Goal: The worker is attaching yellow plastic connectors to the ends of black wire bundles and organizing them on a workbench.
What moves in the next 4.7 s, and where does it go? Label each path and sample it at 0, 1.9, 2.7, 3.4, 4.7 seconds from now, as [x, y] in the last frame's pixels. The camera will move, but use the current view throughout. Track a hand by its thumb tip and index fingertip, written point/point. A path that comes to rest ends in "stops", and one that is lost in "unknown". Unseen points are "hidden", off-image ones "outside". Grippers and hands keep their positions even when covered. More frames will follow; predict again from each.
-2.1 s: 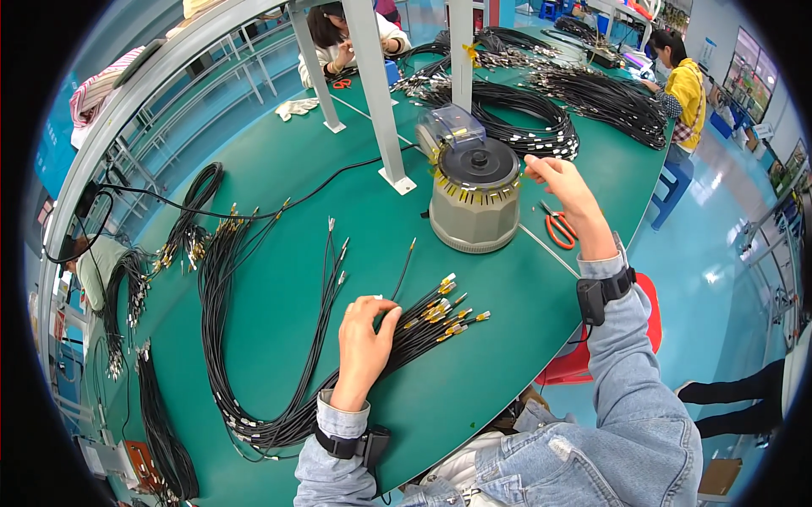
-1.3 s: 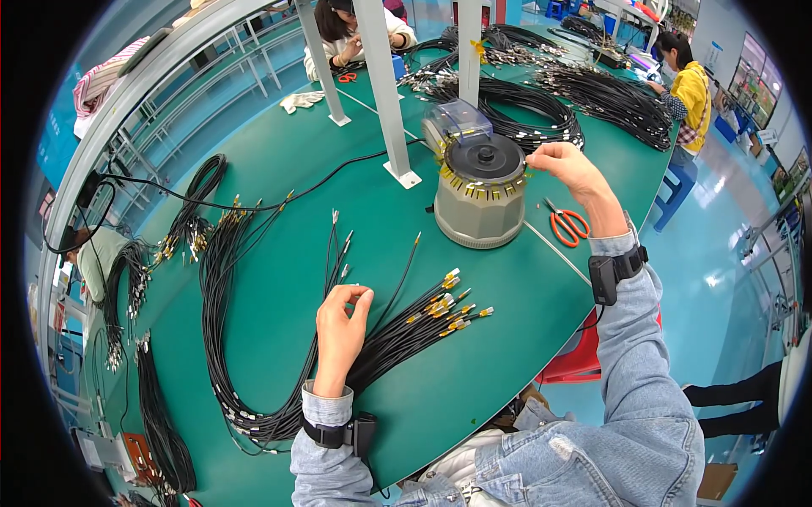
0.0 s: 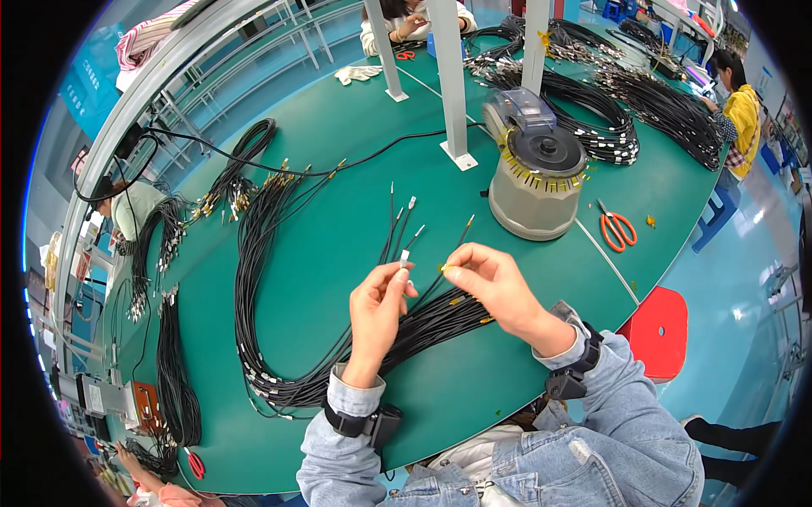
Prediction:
black cable with silver connector: [403, 261] [419, 277] [416, 282] [415, 276] [420, 280]
piece of yellow tape: [444, 269] [418, 283] stops
right hand: [450, 274]/[448, 276] [427, 291]/[430, 289] [427, 294]/[430, 296] [431, 287]/[423, 285] [426, 292]/[426, 295]

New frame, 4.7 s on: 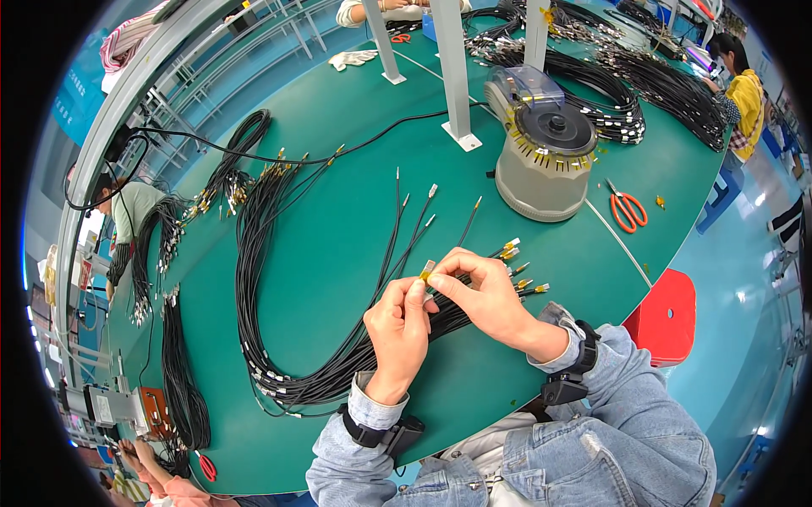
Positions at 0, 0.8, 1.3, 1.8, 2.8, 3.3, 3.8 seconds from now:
black cable with silver connector: [428, 224] [428, 224] [428, 224] [428, 224] [428, 224] [448, 222] [449, 250]
piece of yellow tape: hidden hidden hidden hidden [591, 128] [506, 210] [451, 261]
left hand: [419, 283]/[428, 288] [418, 284]/[429, 291] [419, 288]/[435, 307] [427, 286]/[436, 300] [415, 248]/[407, 241] [439, 234]/[436, 227] [445, 270]/[444, 262]
right hand: [435, 281]/[434, 284] [435, 280]/[437, 284] [433, 286]/[431, 286] [449, 256]/[437, 267] [596, 118]/[595, 124] [515, 209]/[509, 208] [458, 269]/[460, 270]

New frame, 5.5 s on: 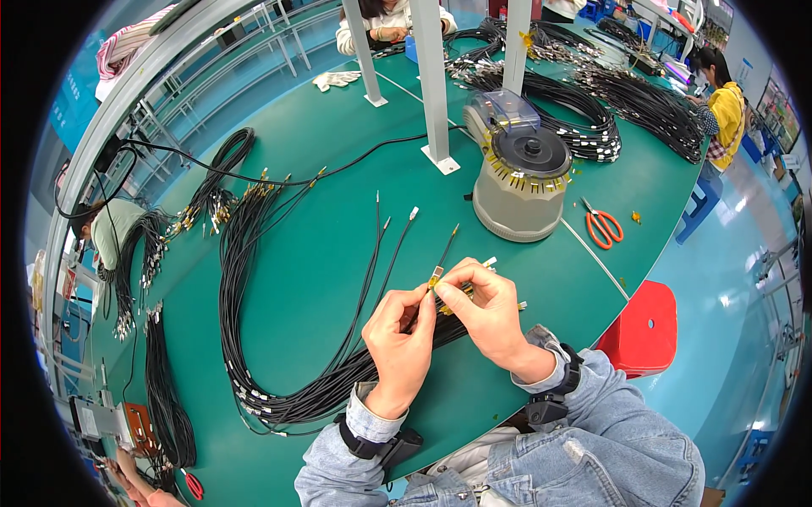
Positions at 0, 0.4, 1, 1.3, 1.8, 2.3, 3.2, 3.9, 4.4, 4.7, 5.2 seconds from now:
black cable with silver connector: [435, 276] [434, 276] [435, 276] [433, 276] [429, 277] [431, 279] [432, 281] [427, 279] [433, 276] [450, 296] hidden
piece of yellow tape: [433, 283] [433, 283] [433, 282] [432, 283] [430, 285] [430, 286] [430, 288] [426, 287] [429, 284] [460, 290] hidden
left hand: [429, 296]/[427, 293] [429, 296]/[426, 291] [430, 294]/[425, 285] [427, 294]/[426, 279] [424, 296]/[422, 278] [421, 296]/[417, 293] [420, 296]/[424, 303] [409, 287]/[428, 308] [422, 289]/[439, 306] [449, 304]/[446, 300] [396, 278]/[388, 271]

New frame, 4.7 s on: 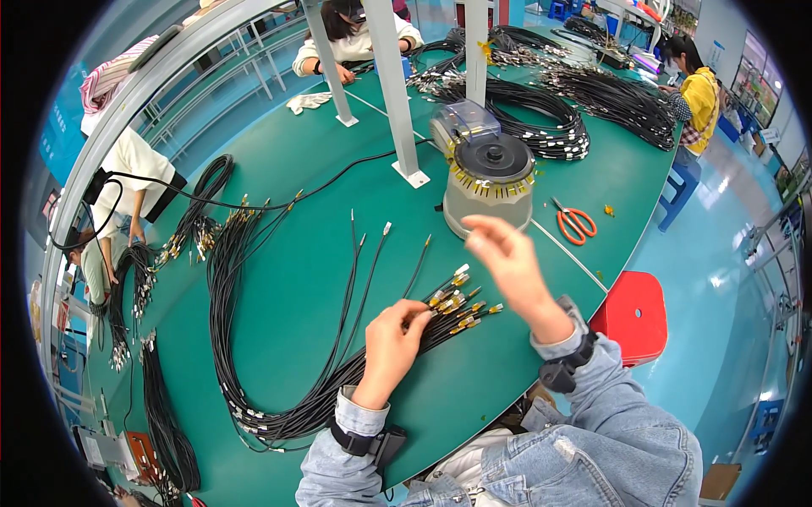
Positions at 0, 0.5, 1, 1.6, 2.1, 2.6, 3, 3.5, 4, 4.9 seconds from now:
black cable with silver connector: [386, 232] [386, 232] [386, 228] [398, 236] [392, 292] [383, 294] [389, 301] [369, 323] [380, 325] [411, 295]
piece of yellow tape: hidden [537, 159] [537, 144] [442, 260] [413, 305] [413, 307] [418, 315] [416, 316] [414, 312] [412, 305]
left hand: [428, 312]/[425, 308] [376, 291]/[369, 285] [367, 280]/[360, 276] [392, 253]/[397, 248] [393, 310]/[402, 299] [391, 311]/[402, 299] [397, 316]/[411, 309] [402, 317]/[399, 318] [409, 316]/[407, 315] [409, 317]/[415, 302]
right hand: [473, 239]/[463, 238] [540, 158]/[541, 162] [546, 141]/[539, 145] [448, 268]/[450, 272] [418, 306]/[418, 310] [422, 309]/[423, 314] [424, 315]/[424, 320] [422, 314]/[421, 318] [421, 318]/[421, 313] [420, 309]/[423, 308]

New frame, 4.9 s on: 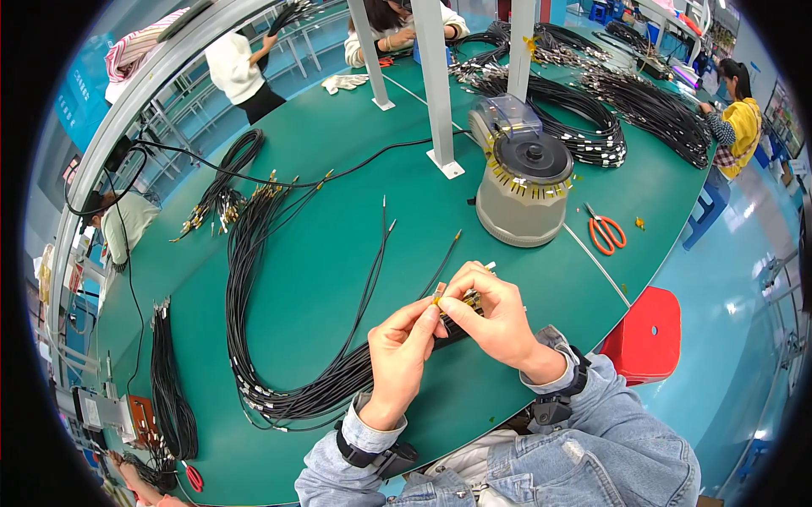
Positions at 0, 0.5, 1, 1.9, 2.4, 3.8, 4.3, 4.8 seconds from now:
black cable with silver connector: [439, 293] [439, 293] [442, 294] [434, 299] [422, 295] [439, 291] [430, 290] [440, 308]
piece of yellow tape: [436, 300] [436, 301] [439, 301] [432, 305] [419, 300] [436, 299] [430, 296] [440, 312]
right hand: [444, 305]/[448, 305] [446, 304]/[448, 304] [446, 304]/[450, 304] [443, 308]/[439, 312] [446, 299]/[434, 288] [443, 302]/[443, 301] [444, 295]/[429, 290] [446, 301]/[442, 308]

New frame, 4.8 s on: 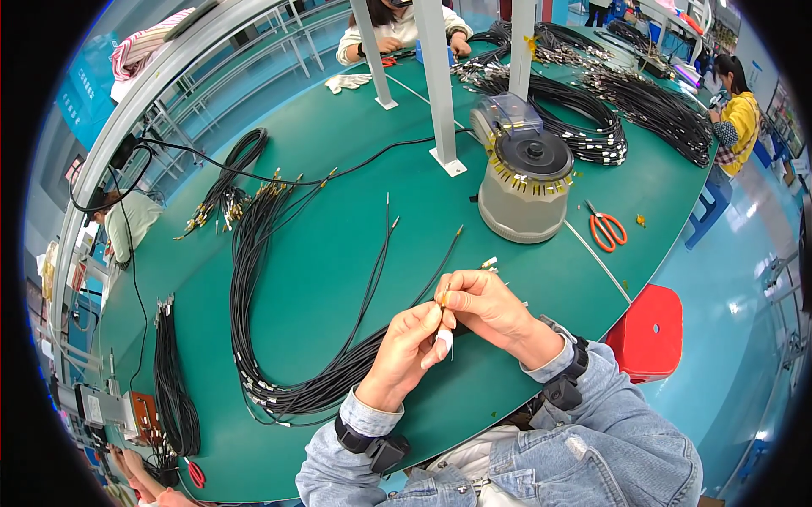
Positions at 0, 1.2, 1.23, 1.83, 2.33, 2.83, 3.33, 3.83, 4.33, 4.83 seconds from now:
black cable with silver connector: [443, 302] [441, 288] [441, 288] [442, 289] [449, 301] [443, 291] [441, 300] [443, 295] [484, 264] [490, 263]
piece of yellow tape: [443, 305] [441, 294] [441, 294] [442, 296] [449, 305] [442, 297] [441, 305] [443, 299] [483, 269] [487, 270]
left hand: [431, 304]/[450, 326] [433, 305]/[451, 316] [434, 305]/[452, 316] [436, 306]/[452, 318] [443, 308]/[461, 321] [434, 302]/[453, 310] [431, 300]/[455, 309] [435, 299]/[450, 309] [443, 297]/[436, 278] [380, 317]/[369, 299]
right hand: [449, 295]/[445, 302] [450, 295]/[427, 291] [450, 295]/[428, 292] [452, 295]/[431, 299] [454, 287]/[438, 305] [449, 281]/[430, 286] [450, 293]/[430, 297] [448, 290]/[433, 300] [502, 253]/[491, 257] [588, 166]/[582, 170]

